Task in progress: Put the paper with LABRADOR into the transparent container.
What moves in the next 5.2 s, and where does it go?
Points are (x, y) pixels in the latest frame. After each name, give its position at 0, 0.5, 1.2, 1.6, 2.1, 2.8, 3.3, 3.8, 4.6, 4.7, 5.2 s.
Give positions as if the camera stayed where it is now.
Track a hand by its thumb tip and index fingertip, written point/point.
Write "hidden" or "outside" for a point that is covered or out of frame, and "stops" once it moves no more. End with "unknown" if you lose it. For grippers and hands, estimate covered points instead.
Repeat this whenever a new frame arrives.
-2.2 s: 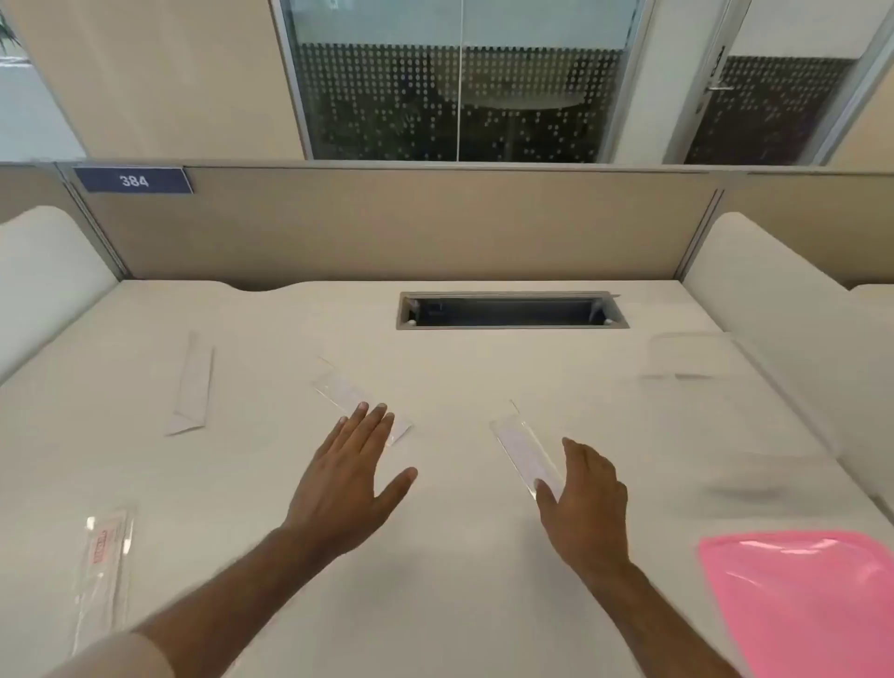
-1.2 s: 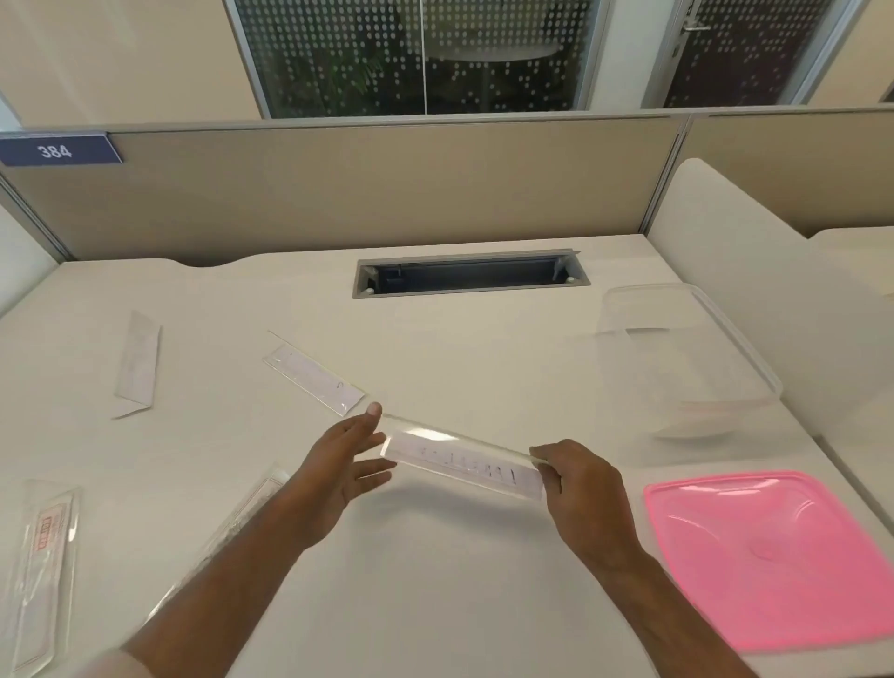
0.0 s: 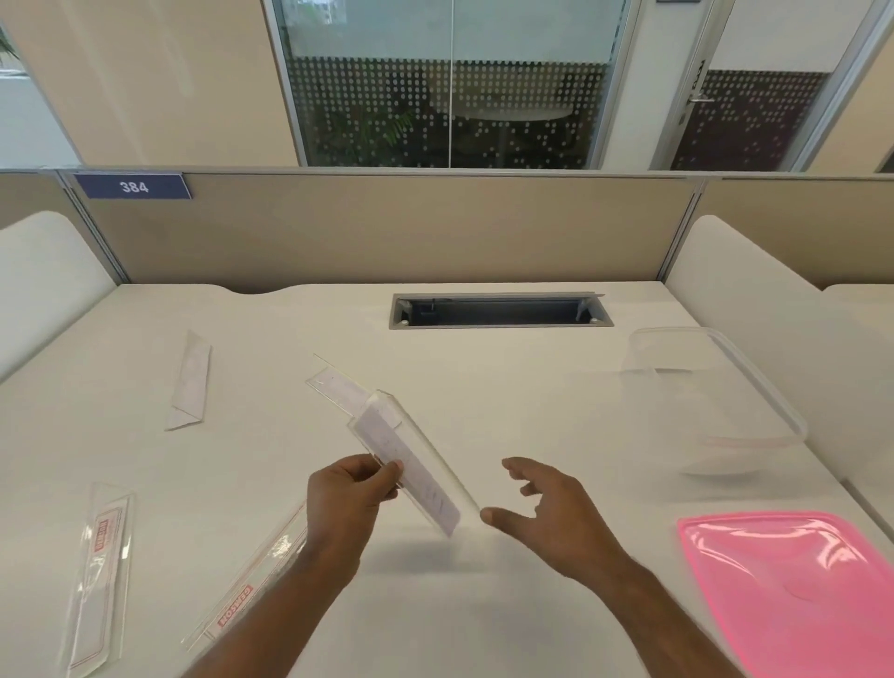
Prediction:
LABRADOR paper in clear holder: (412, 464) (443, 435) (443, 466) (459, 476) (463, 466) (491, 465) (555, 433) (692, 364) (676, 394) (672, 397) (670, 408)
left hand: (397, 466)/(398, 476) (408, 464)/(413, 456) (403, 498)/(369, 416) (386, 522)/(384, 453) (392, 512)/(383, 439) (422, 508)/(415, 430) (487, 464)/(482, 398) (528, 447)/(485, 407) stops
right hand: (481, 513)/(501, 461) (438, 434)/(465, 393) (510, 486)/(506, 443) (540, 493)/(526, 445) (552, 504)/(543, 427) (582, 504)/(574, 420) (639, 474)/(630, 401) (723, 405)/(749, 355) (690, 429)/(719, 400) (689, 429)/(709, 409) (681, 419)/(702, 425)

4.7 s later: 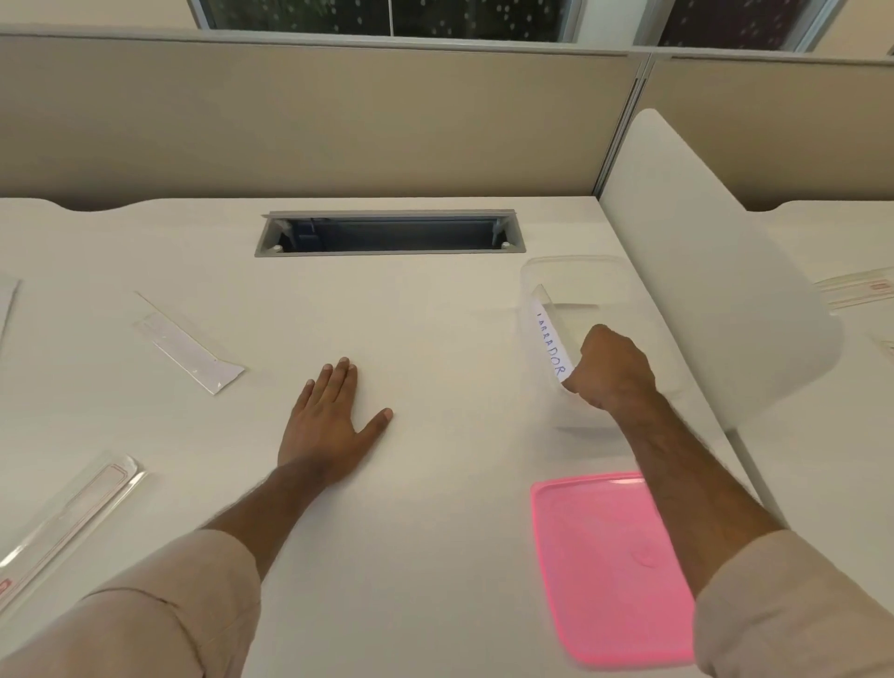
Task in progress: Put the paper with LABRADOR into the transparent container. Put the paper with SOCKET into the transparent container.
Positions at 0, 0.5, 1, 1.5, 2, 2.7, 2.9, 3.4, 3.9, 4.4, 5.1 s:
LABRADOR paper in clear holder: (555, 343) (552, 355) (537, 352) stops
SOCKET paper in clear holder: (189, 348) (189, 348) (189, 348) (189, 348) (178, 345) (213, 367) (219, 372) (188, 388) (204, 408) (210, 425) (227, 439)
left hand: (382, 408)/(346, 362) (384, 407)/(347, 361) (358, 407)/(343, 381) (154, 405)/(160, 394) (106, 370)/(113, 360) (122, 331)/(131, 321) (114, 337)/(121, 330) (62, 371)/(51, 359) (62, 400)/(78, 392) (20, 394)/(99, 422) (62, 422)/(129, 452)
right hand: (565, 381)/(591, 357) (560, 368)/(581, 376) (475, 369)/(477, 361) (246, 385)/(250, 370) (207, 344)/(216, 345) (259, 348)/(251, 347) (266, 351)/(256, 347) (230, 398)/(249, 332) (240, 439)/(268, 370) (265, 412)/(281, 405) (265, 407)/(289, 416)

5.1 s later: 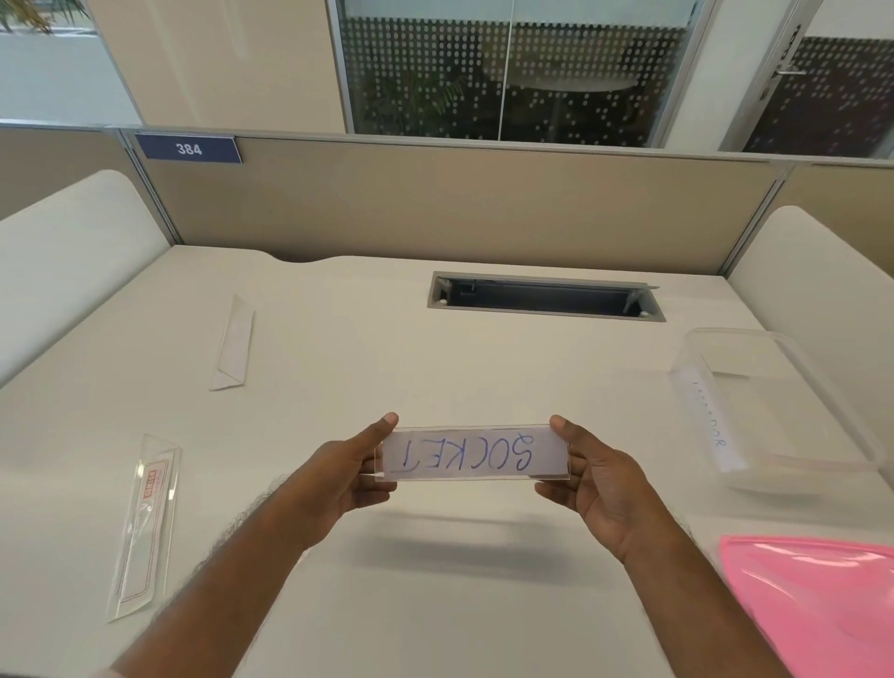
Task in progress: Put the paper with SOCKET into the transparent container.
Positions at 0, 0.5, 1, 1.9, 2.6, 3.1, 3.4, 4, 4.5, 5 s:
SOCKET paper in clear holder: (472, 453) (497, 486) (480, 459) (461, 435) (495, 452) (506, 458) (522, 474) (580, 492) (677, 437) (789, 380)
left hand: (397, 420)/(410, 452) (501, 458)/(493, 396) (481, 456)/(460, 386) (427, 465)/(407, 414) (433, 488)/(434, 421) (442, 492)/(443, 427) (454, 493)/(465, 431) (495, 460)/(531, 412) (521, 439)/(489, 399) (537, 448)/(503, 403)
right hand: (549, 426)/(538, 439) (515, 409)/(514, 383) (532, 421)/(524, 388) (529, 481)/(541, 414) (567, 486)/(573, 417) (579, 496)/(585, 425) (600, 462)/(594, 433) (592, 481)/(577, 461) (685, 427)/(677, 420) (793, 370)/(791, 377)

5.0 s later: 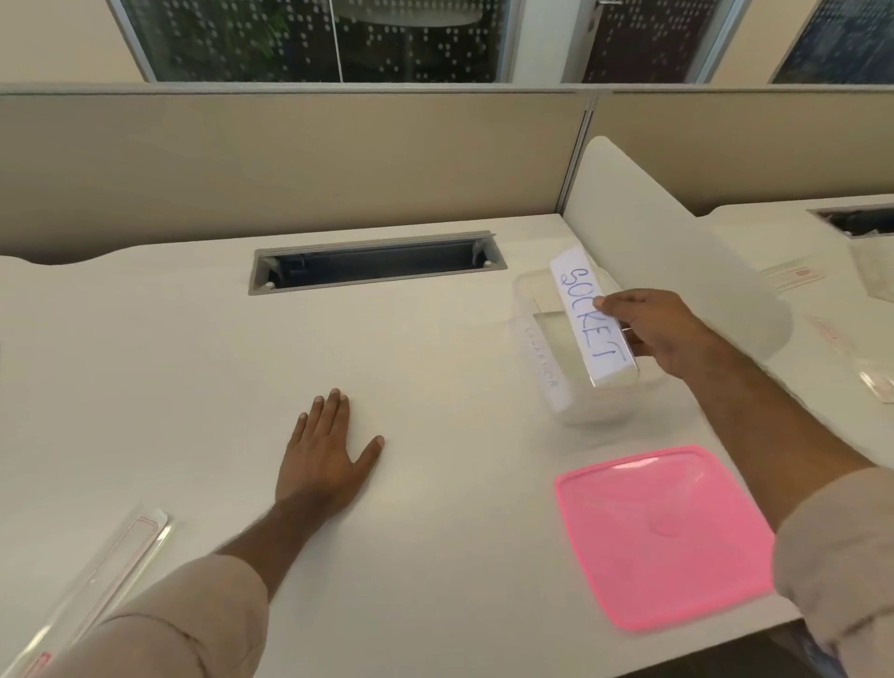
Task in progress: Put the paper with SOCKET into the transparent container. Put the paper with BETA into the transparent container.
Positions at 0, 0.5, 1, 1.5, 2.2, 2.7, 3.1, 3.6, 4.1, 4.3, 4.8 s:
SOCKET paper in clear holder: (592, 316) (580, 338) (583, 346) (560, 348) stops
BETA paper in clear holder: (95, 593) (95, 593) (95, 593) (95, 593) (95, 593) (79, 608) (127, 574) (223, 519) (299, 481) (305, 461) (283, 488)
left hand: (375, 434)/(337, 392) (376, 433)/(337, 391) (374, 434)/(337, 392) (367, 438)/(337, 401) (23, 620)/(37, 584) outside (19, 653)/(18, 651) (98, 560)/(80, 507) (188, 543)/(192, 515) (195, 505)/(194, 497) (171, 494)/(192, 498)
right hand: (593, 305)/(596, 312) (577, 329)/(599, 338) (581, 342)/(599, 352) (531, 359)/(539, 341) (238, 496)/(230, 468) (146, 560)/(121, 507) (194, 529)/(170, 498) (321, 486)/(304, 480) (389, 449)/(371, 447) (393, 429)/(373, 428) (377, 434)/(363, 422)

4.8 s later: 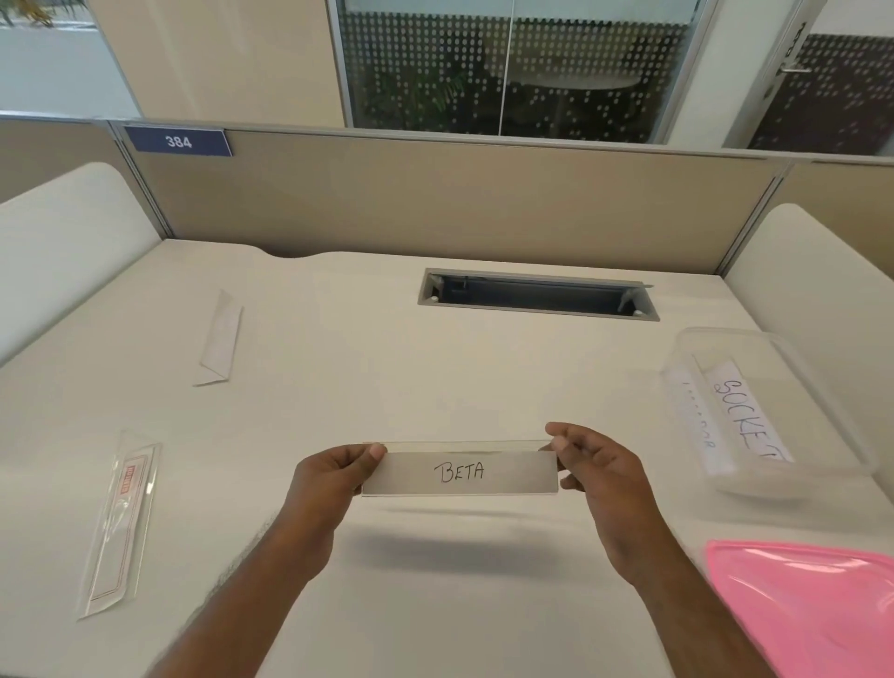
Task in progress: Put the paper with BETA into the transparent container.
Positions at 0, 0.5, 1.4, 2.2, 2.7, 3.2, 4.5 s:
BETA paper in clear holder: (461, 468) (472, 469) (471, 471) (512, 433) (705, 379) (765, 380) (693, 404)
left hand: (382, 446)/(391, 455) (379, 438)/(398, 452) (387, 435)/(404, 448) (401, 396)/(413, 424) (510, 426)/(477, 388) (511, 428)/(476, 388) (495, 431)/(466, 396)
right hand: (558, 440)/(546, 427) (564, 455)/(557, 435) (564, 435)/(563, 427) (554, 474)/(548, 406) (724, 423)/(757, 370) (773, 407)/(815, 376) (696, 406)/(699, 389)

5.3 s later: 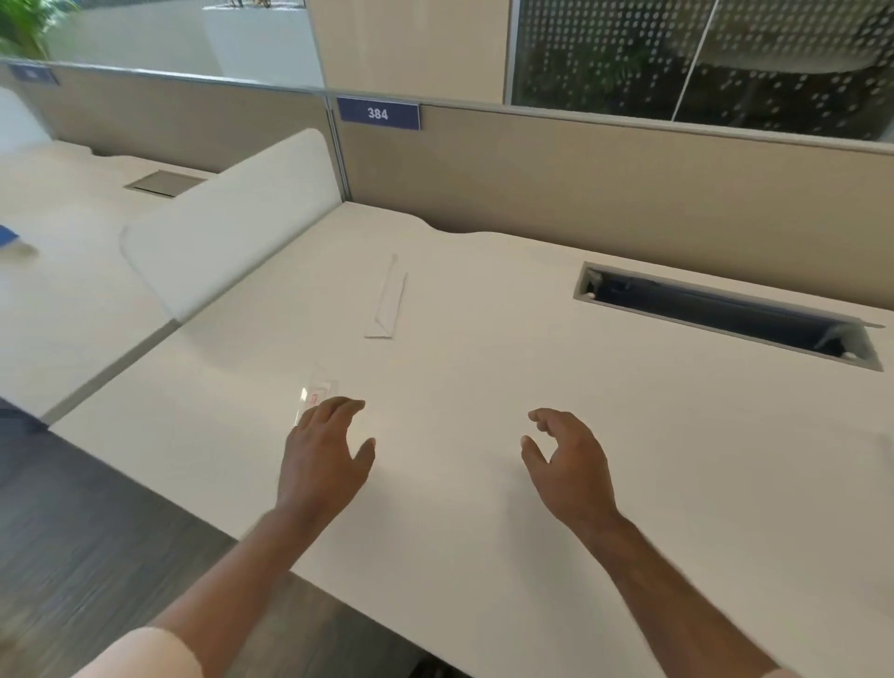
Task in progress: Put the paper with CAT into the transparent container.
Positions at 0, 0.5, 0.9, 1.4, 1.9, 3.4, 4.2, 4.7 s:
CAT paper in clear holder: (316, 394) (311, 421) (393, 401) (503, 409) (614, 421) (692, 467) (681, 457) (722, 448)
left hand: (368, 444)/(357, 407) (307, 451)/(310, 434) (372, 443)/(382, 433) (451, 421)/(449, 391) (508, 435)/(520, 422) (551, 416)/(575, 421) (549, 403)/(565, 408) (561, 392)/(578, 396)
right hand: (528, 440)/(530, 417) (406, 427)/(410, 405) (471, 406)/(476, 373) (575, 423)/(568, 425) (681, 450)/(673, 445) (757, 485)/(739, 473) (787, 464)/(802, 447) (762, 506)/(775, 430)

